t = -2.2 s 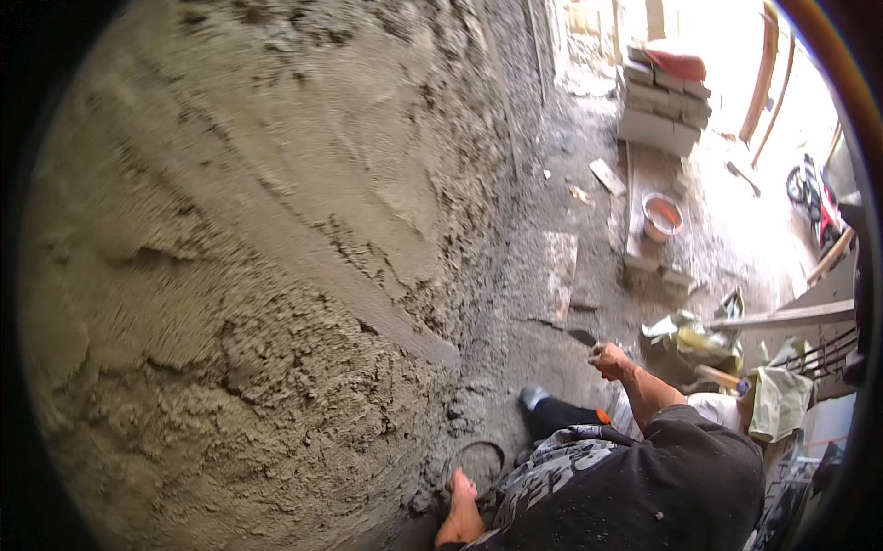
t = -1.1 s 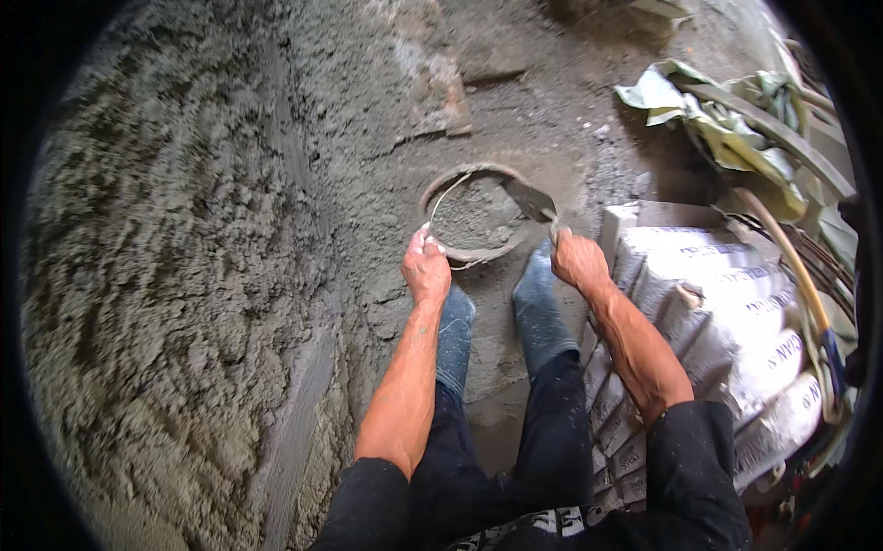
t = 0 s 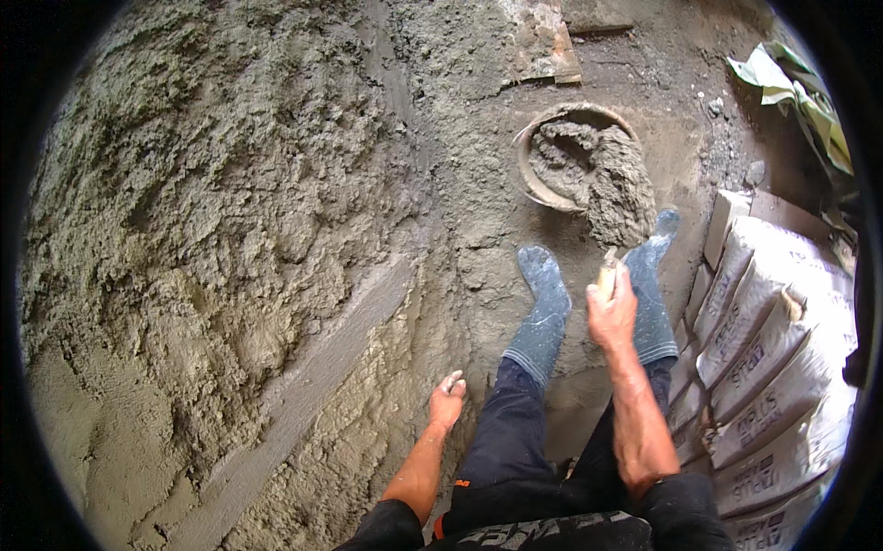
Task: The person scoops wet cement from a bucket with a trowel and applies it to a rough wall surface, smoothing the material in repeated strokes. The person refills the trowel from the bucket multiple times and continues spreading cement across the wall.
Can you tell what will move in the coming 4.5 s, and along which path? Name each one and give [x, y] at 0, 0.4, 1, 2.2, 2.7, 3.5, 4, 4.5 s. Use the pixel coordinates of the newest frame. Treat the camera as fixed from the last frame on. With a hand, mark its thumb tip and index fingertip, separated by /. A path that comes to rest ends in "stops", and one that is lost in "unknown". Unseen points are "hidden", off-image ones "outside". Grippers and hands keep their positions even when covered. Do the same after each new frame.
wooden-handled steel trowel: [617, 220] [427, 273] [584, 175] [507, 237] [567, 153] [600, 192] [577, 229] [424, 285]
left hand: [461, 384]/[460, 377] [451, 402]/[451, 393] [481, 412]/[481, 404] [471, 370]/[471, 362] [485, 170]/[488, 170] [523, 164]/[529, 163] [478, 351]/[474, 346] [459, 422]/[460, 417]
right hand: [590, 289]/[612, 262] [419, 324]/[427, 305] [604, 209]/[605, 201] [500, 321]/[512, 303] [599, 197]/[599, 186] [609, 237]/[615, 222] [553, 303]/[573, 273] [408, 357]/[421, 336]

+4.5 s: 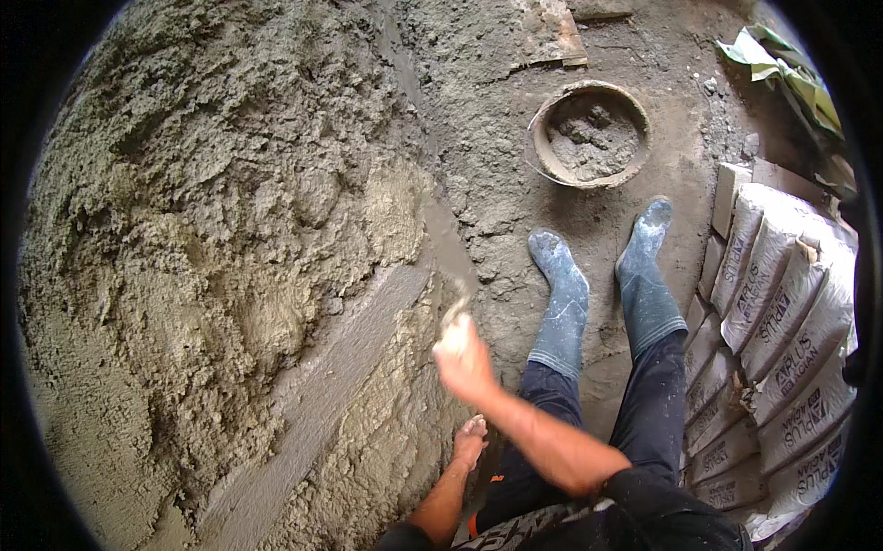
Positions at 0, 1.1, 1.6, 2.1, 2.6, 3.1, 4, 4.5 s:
cement bucket with wire handle: [592, 134] [592, 134] [592, 134] [607, 134] [616, 139] [593, 149] stops
wooden-handled steel trowel: [453, 262] [394, 297] [629, 111] [643, 125] [608, 176] [628, 182] [423, 295] [345, 310]
left hand: [483, 422]/[482, 418] [491, 385]/[491, 379] [539, 246]/[532, 239] [542, 135]/[543, 134] [552, 156]/[552, 154] [506, 355]/[498, 351] [490, 433]/[490, 425] [494, 429]/[496, 421]
right hand: [440, 344]/[451, 320] [396, 372]/[406, 349] [661, 140]/[663, 139] [678, 174]/[679, 165] [627, 222]/[630, 211] [630, 254]/[638, 227] [435, 339]/[445, 333] [390, 383]/[396, 366]

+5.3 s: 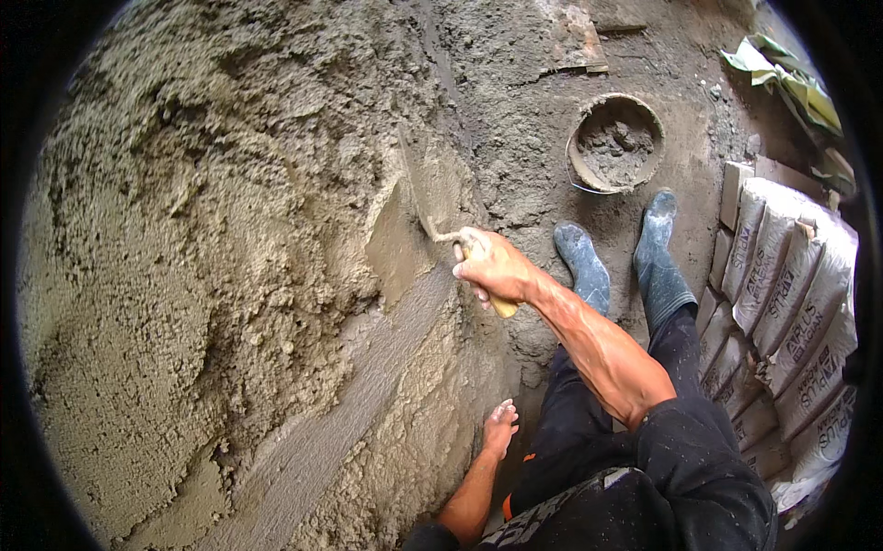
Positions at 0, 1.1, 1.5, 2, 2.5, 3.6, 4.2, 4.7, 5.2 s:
cement bucket with wire handle: [615, 142] [615, 142] [612, 146] [638, 140] [616, 154] stops
wooden-handled steel trowel: [424, 214] [658, 123] [632, 143] [651, 202] [636, 170] [324, 388] [288, 431] [358, 392] [383, 474]
left hand: [511, 407]/[512, 401] [557, 261]/[550, 256] [568, 142]/[560, 145] [609, 167]/[605, 162] [551, 318]/[538, 312] [494, 481]/[493, 468] [491, 474]/[491, 463] [497, 474]/[498, 463] [490, 468]/[490, 456]
right hand: [462, 274]/[467, 266] [680, 179]/[684, 174] [666, 170]/[663, 166] [661, 226]/[661, 207] [680, 230]/[677, 220] [358, 445]/[373, 419] [388, 482]/[384, 461] [387, 479]/[405, 452] [426, 549]/[418, 518]

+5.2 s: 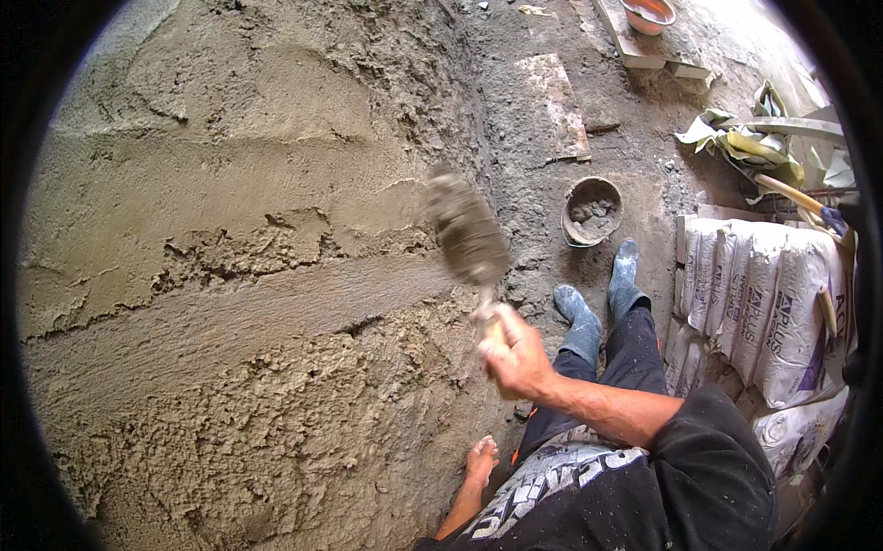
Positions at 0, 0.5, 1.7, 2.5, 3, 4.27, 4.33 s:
wooden-handled steel trowel: [476, 255] [491, 226] [439, 232] [333, 310] [409, 264] [612, 216] [636, 211]
left hand: [492, 442]/[492, 437] [496, 446]/[496, 442] [489, 445]/[489, 441] [497, 427]/[497, 422] [498, 435]/[497, 430] [503, 377]/[502, 372] [499, 369]/[497, 365]
right hand: [479, 343]/[477, 319] [487, 284]/[486, 280] [456, 253]/[455, 270] [402, 345]/[411, 339] [423, 298]/[420, 320] [596, 267]/[602, 272] [638, 249]/[645, 254]

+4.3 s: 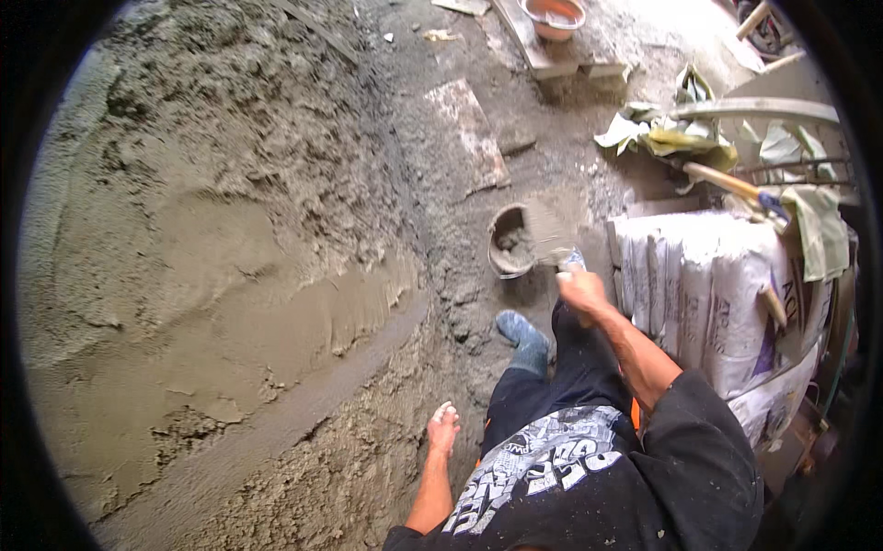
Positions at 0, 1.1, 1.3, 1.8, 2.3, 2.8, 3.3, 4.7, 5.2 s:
cement bucket with wire handle: [513, 241] [513, 241] [513, 241] [513, 241] [513, 241] [513, 229] [507, 212] [520, 223] [533, 239]
wooden-handled steel trowel: [555, 240] [516, 38] [489, 32] [407, 40] [409, 116] [462, 196] [499, 215] [493, 209] [431, 209]
left hand: [452, 409]/[451, 403] [557, 325]/[561, 322] [570, 308]/[573, 305] [605, 233]/[610, 232] [548, 252]/[552, 258] [532, 255]/[535, 259] [518, 221]/[518, 234] [536, 238]/[534, 248] [559, 256]/[562, 265]
right hand: [562, 278]/[570, 278] [548, 46]/[554, 45] [521, 26]/[527, 25] [420, 20]/[426, 14] [419, 84]/[416, 86] [454, 165]/[454, 166] [494, 195]/[491, 200] [483, 184]/[480, 191] [430, 188]/[424, 196]

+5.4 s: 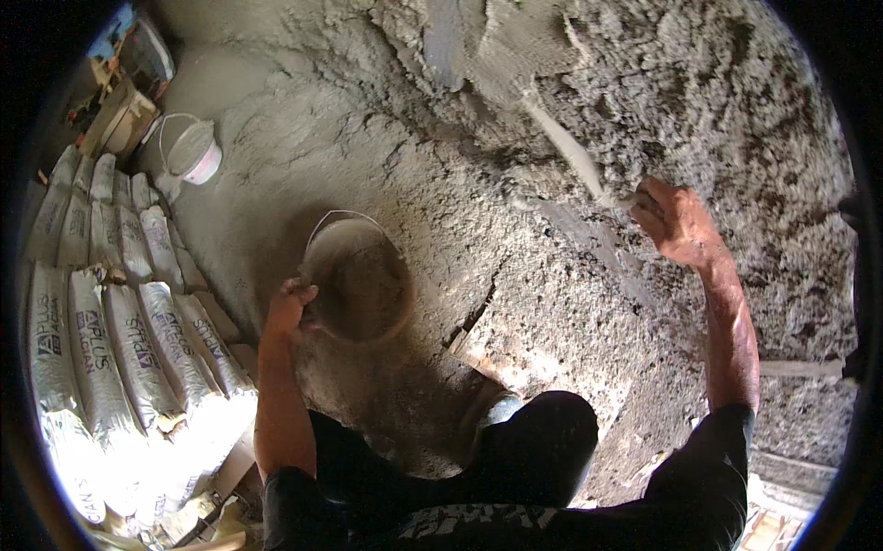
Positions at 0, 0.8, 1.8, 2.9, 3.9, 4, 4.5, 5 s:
cement bucket with wire handle: [356, 281] [396, 293] [359, 280] [379, 281] [378, 281] [386, 284] [399, 297] [392, 290]
wooden-handled steel trowel: [582, 165] [424, 318] [578, 129] [411, 291] [441, 246] [428, 237] [443, 270] [418, 302]
left hand: [316, 287]/[305, 279] [383, 290]/[371, 272] [320, 275]/[315, 268] [348, 270]/[348, 260] [355, 266]/[349, 251] [365, 270]/[357, 255] [393, 301]/[383, 276] [364, 284]/[359, 264]
right hand: [640, 210]/[644, 205] [459, 339]/[458, 324] [626, 173]/[617, 165] [450, 314]/[457, 302] [483, 256]/[483, 241] [474, 253]/[478, 246] [476, 295]/[473, 283] [437, 330]/[444, 309]

